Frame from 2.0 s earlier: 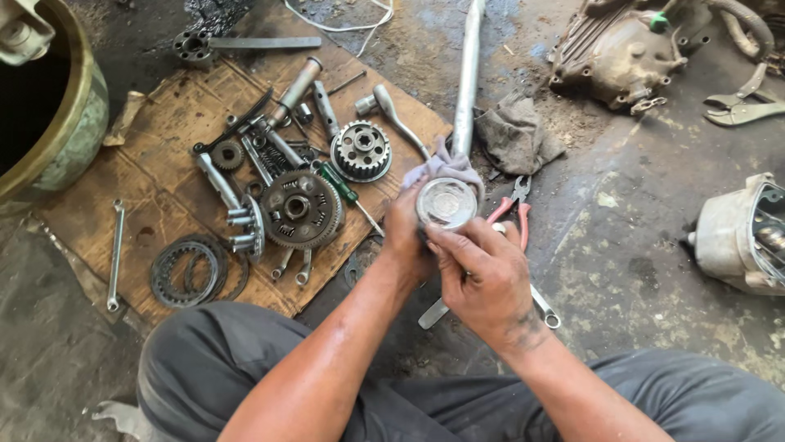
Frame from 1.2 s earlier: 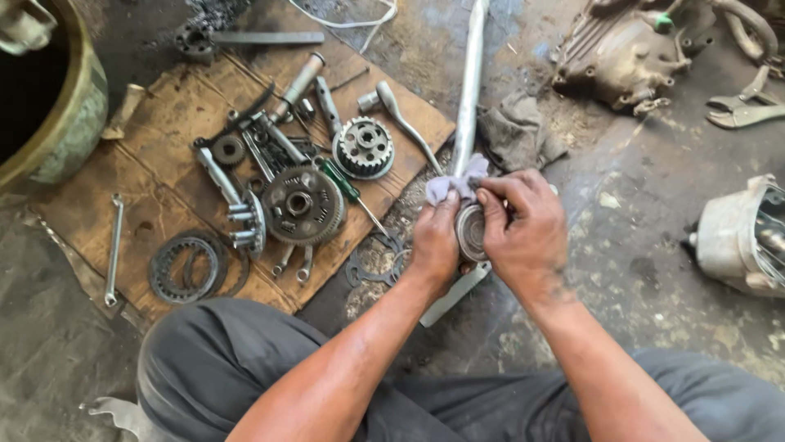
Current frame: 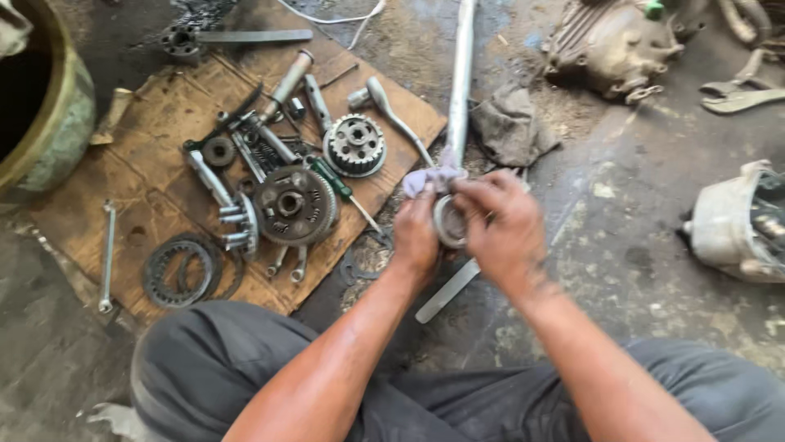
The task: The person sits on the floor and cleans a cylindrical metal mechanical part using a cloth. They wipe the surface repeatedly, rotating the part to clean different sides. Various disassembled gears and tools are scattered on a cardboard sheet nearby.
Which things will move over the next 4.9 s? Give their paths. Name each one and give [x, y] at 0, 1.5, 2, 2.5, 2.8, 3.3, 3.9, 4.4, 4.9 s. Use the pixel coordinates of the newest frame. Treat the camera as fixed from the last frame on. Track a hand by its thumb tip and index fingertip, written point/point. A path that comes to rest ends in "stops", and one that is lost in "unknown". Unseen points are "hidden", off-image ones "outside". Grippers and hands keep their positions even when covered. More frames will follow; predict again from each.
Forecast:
round metal piston: [450, 221] [437, 214] [435, 216] [430, 206] [433, 211] [434, 221] [424, 210] [432, 212] [434, 212]
light purple cloth: [433, 178] [428, 183] [421, 175] [412, 165] [417, 171] [433, 179] [428, 167] [433, 170] [435, 171]
left hand: [423, 194]/[445, 200] [418, 183]/[440, 181] [408, 185]/[433, 191] [398, 181]/[421, 180] [407, 179]/[431, 174] [419, 177]/[449, 180] [423, 177]/[454, 194] [433, 176]/[456, 184] [426, 175]/[457, 181]
right hand: [466, 216]/[451, 211] [457, 213]/[448, 212] [447, 214]/[447, 201] [452, 217]/[449, 205] [450, 220]/[450, 207] [452, 216]/[451, 202] [444, 230]/[443, 215] stops

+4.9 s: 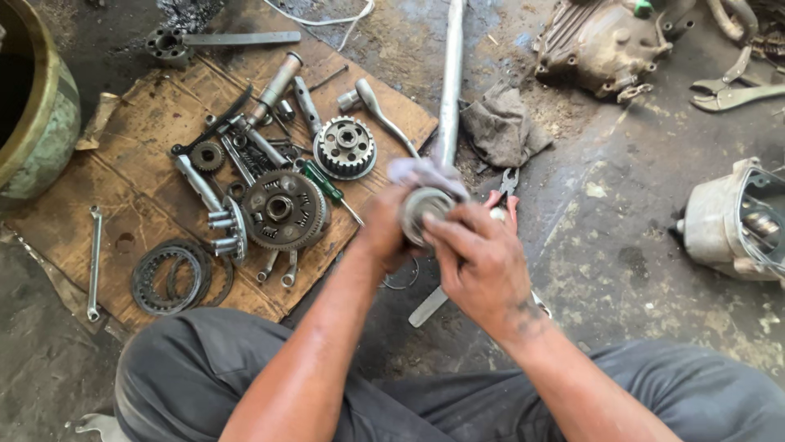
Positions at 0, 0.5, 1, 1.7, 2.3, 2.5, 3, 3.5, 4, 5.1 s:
round metal piston: [426, 215] [430, 216] [437, 232] [415, 196] [394, 182] [394, 181] [400, 190] [428, 205] [425, 207] [420, 206]
light purple cloth: [426, 173] [428, 172] [439, 181] [462, 210] [390, 132] [390, 131] [399, 143] [426, 157] [423, 160] [417, 160]
flat metal scraper blade: [428, 307] [428, 307] [428, 307] [428, 307] [415, 319] [418, 316] [461, 212] [448, 194] [450, 201] [455, 205]
left hand: [417, 177]/[448, 183] [413, 172]/[438, 176] [424, 187]/[445, 188] [385, 155]/[421, 158] [357, 141]/[401, 138] [357, 141]/[401, 136] [367, 151]/[405, 145] [398, 168]/[426, 166] [396, 170]/[422, 164] [393, 170]/[417, 158]
right hand: [430, 233]/[426, 218] [441, 228]/[437, 212] [450, 224]/[449, 200] [485, 188]/[501, 166] [437, 311]/[430, 300] [437, 314]/[422, 290] [469, 211]/[457, 201] [452, 202]/[463, 192] [453, 208]/[460, 203] [447, 216]/[455, 226]

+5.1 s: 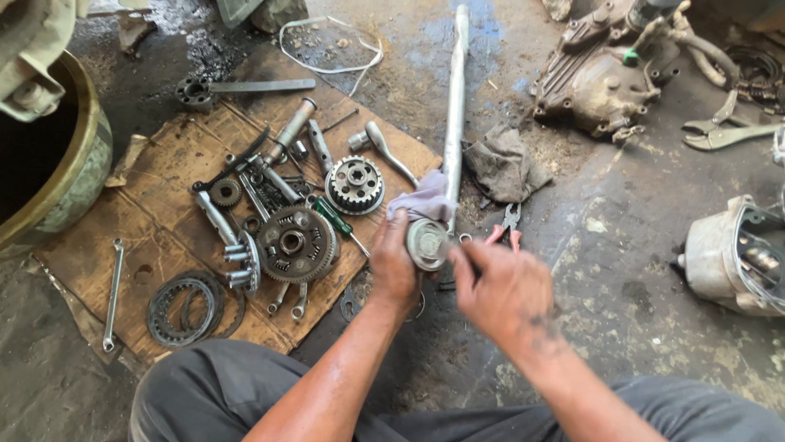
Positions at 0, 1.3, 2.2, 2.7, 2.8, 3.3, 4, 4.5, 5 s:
round metal piston: [427, 243] [436, 243] [411, 229] [442, 252] [445, 253] [445, 254] [445, 261] [443, 261] [449, 271]
light purple cloth: [424, 200] [440, 200] [429, 191] [455, 210] [456, 211] [457, 213] [469, 220] [466, 221] [476, 232]
flat metal scraper blade: [459, 252] [469, 237] [465, 253] [474, 245] [472, 244] [462, 248] [466, 256] [467, 257] [469, 265]
left hand: [401, 210]/[424, 198] [415, 203]/[442, 206] [395, 190]/[432, 192] [426, 210]/[451, 217] [429, 213]/[454, 221] [430, 212]/[456, 216] [435, 215]/[460, 226] [436, 218]/[459, 228] [448, 225]/[468, 240]
right hand: [452, 254]/[461, 263] [463, 246]/[474, 220] [462, 264]/[468, 239] [478, 247]/[480, 230] [472, 247]/[483, 236] [465, 250]/[477, 256] [465, 258]/[476, 252] [465, 260]/[474, 249] [467, 267]/[477, 260]

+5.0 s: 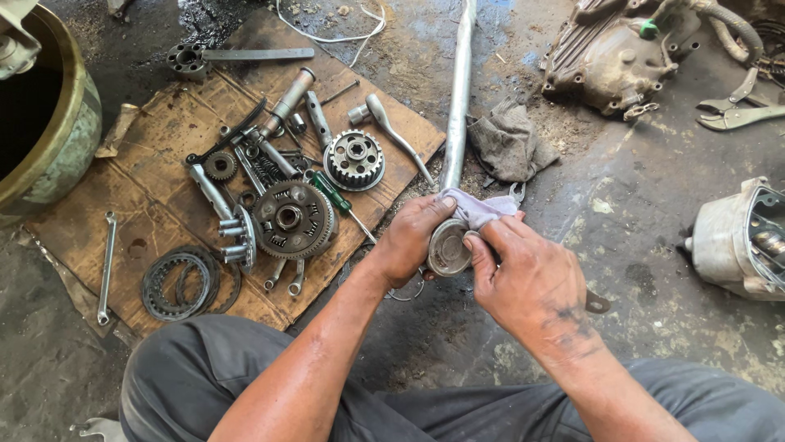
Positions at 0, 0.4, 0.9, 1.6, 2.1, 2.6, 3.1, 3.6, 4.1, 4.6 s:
round metal piston: [450, 247] [446, 272] [445, 233] [451, 245] [444, 248] [418, 204] [433, 212] [432, 212] [434, 218] [457, 226]
light purple cloth: [480, 207] [464, 229] [465, 188] [477, 206] [472, 212] [430, 163] [427, 167] [428, 167] [433, 172] [463, 186]
flat metal scraper blade: [473, 237] [596, 274] [471, 226] [470, 236] [494, 247] [516, 256] [445, 219] [451, 217] [448, 229] [493, 232]
left hand: [450, 199]/[471, 216] [462, 225]/[469, 249] [433, 185]/[458, 195] [452, 201]/[466, 218] [447, 206]/[462, 223] [391, 164]/[425, 160] [403, 175]/[426, 168] [400, 179]/[425, 171] [406, 177]/[430, 172] [428, 184]/[477, 198]
right hand: [469, 242]/[480, 235] [456, 260]/[469, 249] [472, 238]/[485, 231] [470, 242]/[481, 239] [457, 243]/[464, 235] [512, 217]/[499, 191] [454, 217]/[459, 223] [450, 218]/[456, 214] [438, 230]/[448, 224] [445, 254]/[465, 186]

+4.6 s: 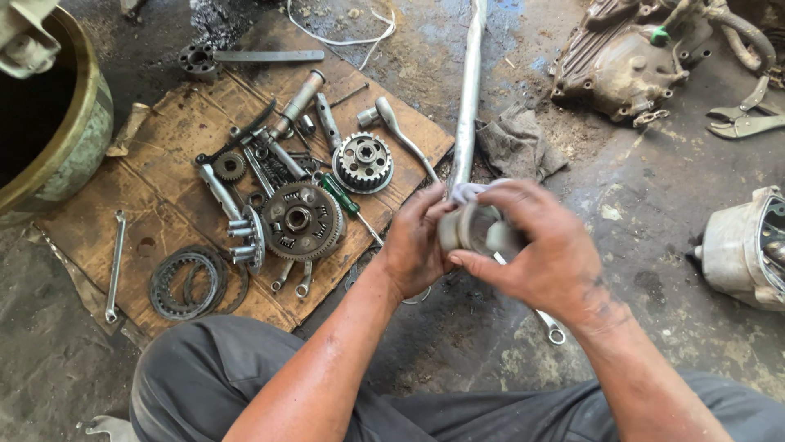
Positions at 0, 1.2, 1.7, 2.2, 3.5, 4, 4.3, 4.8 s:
round metal piston: [466, 231] [452, 240] [448, 238] [454, 237] [441, 227] [452, 235] stops
light purple cloth: [472, 192] [477, 206] [479, 210] [479, 206] [473, 215] [471, 201] [477, 203] [479, 208]
flat metal scraper blade: [504, 238] [489, 236] [497, 233] [487, 233] [513, 226] [478, 223] stops
left hand: [437, 188]/[486, 203] [421, 182]/[459, 212] [415, 177]/[459, 210] [424, 183]/[457, 208] [402, 173]/[445, 197] [415, 189]/[453, 209] [417, 183]/[456, 213] [417, 179]/[463, 213]
right hand: [455, 260]/[476, 192] [483, 239]/[494, 231] [489, 238]/[498, 218] [481, 237]/[494, 239] [535, 221]/[506, 208] [479, 232]/[485, 215] stops

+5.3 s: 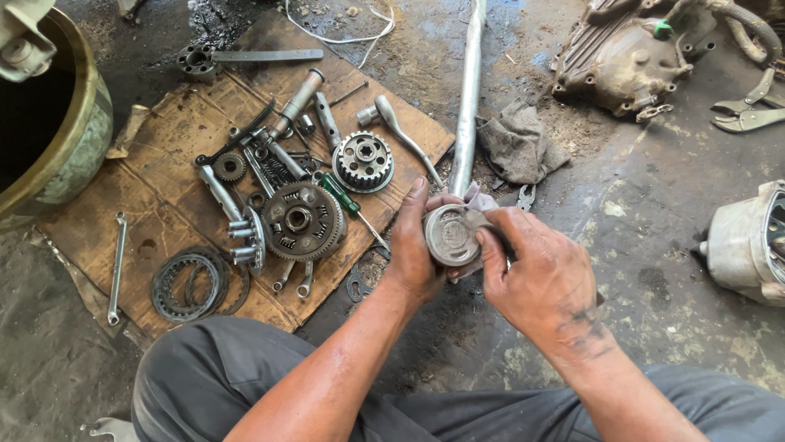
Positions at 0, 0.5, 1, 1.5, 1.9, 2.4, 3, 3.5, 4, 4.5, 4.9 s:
round metal piston: [453, 235] [451, 236] [455, 244] [452, 240] [445, 238] [444, 241] [445, 232] [445, 230] [444, 228] [445, 226] [438, 227]
light purple cloth: [478, 200] [480, 209] [473, 276] [475, 258] [474, 215] [477, 219] [474, 215] [474, 214] [473, 210] [472, 211] [460, 200]
flat metal scraper blade: [483, 223] [491, 229] [491, 235] [488, 225] [480, 239] [480, 253] [485, 227] [486, 226] [484, 220] [484, 221] [466, 241]
left hand: [413, 181]/[460, 204] [414, 179]/[464, 209] [432, 175]/[477, 224] [422, 171]/[465, 222] [419, 166]/[464, 210] [416, 176]/[456, 214] [408, 173]/[455, 211] [406, 172]/[451, 205] [402, 171]/[449, 201] [400, 171]/[449, 204] [401, 180]/[439, 189]
right hand: [482, 234]/[489, 221] [488, 235]/[495, 220] [484, 240]/[488, 224] [488, 233]/[492, 229] [475, 245]/[483, 227] [472, 255]/[479, 248] [479, 232]/[484, 228] [480, 234]/[488, 229] [482, 231]/[488, 227] [484, 232]/[487, 226] [465, 246]/[470, 233]

